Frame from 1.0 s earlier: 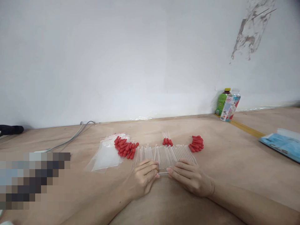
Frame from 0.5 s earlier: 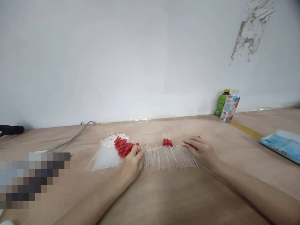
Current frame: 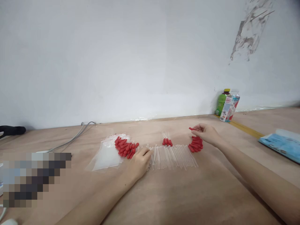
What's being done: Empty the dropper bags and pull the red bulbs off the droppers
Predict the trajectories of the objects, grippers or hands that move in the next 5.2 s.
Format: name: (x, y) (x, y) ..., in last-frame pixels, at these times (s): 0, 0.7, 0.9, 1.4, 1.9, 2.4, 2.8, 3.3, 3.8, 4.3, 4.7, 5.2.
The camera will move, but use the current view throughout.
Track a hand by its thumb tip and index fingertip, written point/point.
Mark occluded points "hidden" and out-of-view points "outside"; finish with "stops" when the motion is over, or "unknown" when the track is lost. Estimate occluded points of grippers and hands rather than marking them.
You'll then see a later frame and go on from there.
red rubber bulb: (193, 129) (194, 137) hidden hidden hidden hidden hidden hidden hidden hidden hidden hidden
clear dropper tube: hidden hidden hidden hidden (159, 133) (159, 165) (161, 168) (162, 171) (153, 158) (152, 156) hidden hidden
red rubber bulb: (169, 142) (169, 142) (169, 142) (168, 143) (169, 141) (168, 167) hidden hidden hidden (199, 131) (197, 132) (194, 137)
left hand: (150, 155)/(154, 154) (150, 162)/(154, 156) (150, 161)/(153, 157) (150, 162)/(154, 160) (150, 162)/(152, 150) (157, 167)/(161, 163) (159, 170)/(163, 168) (157, 172)/(162, 172) (146, 161)/(151, 157) (150, 153)/(154, 153) (162, 165)/(162, 155) (151, 165)/(154, 158)
right hand: (191, 130)/(192, 130) (194, 131)/(196, 134) (183, 135)/(185, 137) (165, 140)/(169, 145) (169, 141)/(171, 144) (168, 167)/(164, 165) (166, 170)/(164, 169) (172, 173)/(166, 170) (186, 147)/(185, 145) (201, 133)/(198, 130) (200, 134)/(199, 131) (198, 136)/(198, 136)

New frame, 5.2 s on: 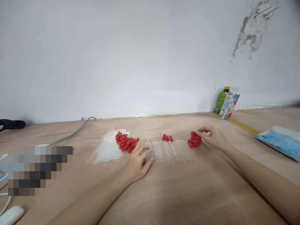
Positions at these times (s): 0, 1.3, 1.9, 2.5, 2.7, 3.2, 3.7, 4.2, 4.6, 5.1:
clear dropper tube: (169, 132) (165, 125) (160, 164) (158, 162) (153, 149) (163, 151) hidden hidden hidden hidden
red rubber bulb: (171, 138) (173, 131) hidden hidden hidden (200, 128) (195, 128) (193, 125) (190, 124) (190, 124)
left hand: (152, 158)/(154, 152) (150, 158)/(152, 145) (158, 166)/(161, 163) (151, 163)/(155, 161) (146, 153)/(151, 150) (161, 149)/(166, 149) (154, 159)/(156, 153) (154, 157)/(157, 153) (154, 157)/(156, 154) (152, 155)/(155, 147)
right hand: (198, 132)/(198, 132) (171, 133)/(171, 133) (166, 165)/(164, 164) (177, 163)/(172, 159) (190, 140)/(186, 137) (201, 130)/(201, 129) (195, 128)/(196, 129) (191, 124)/(190, 126) (164, 135)/(169, 139) (167, 135)/(169, 139)

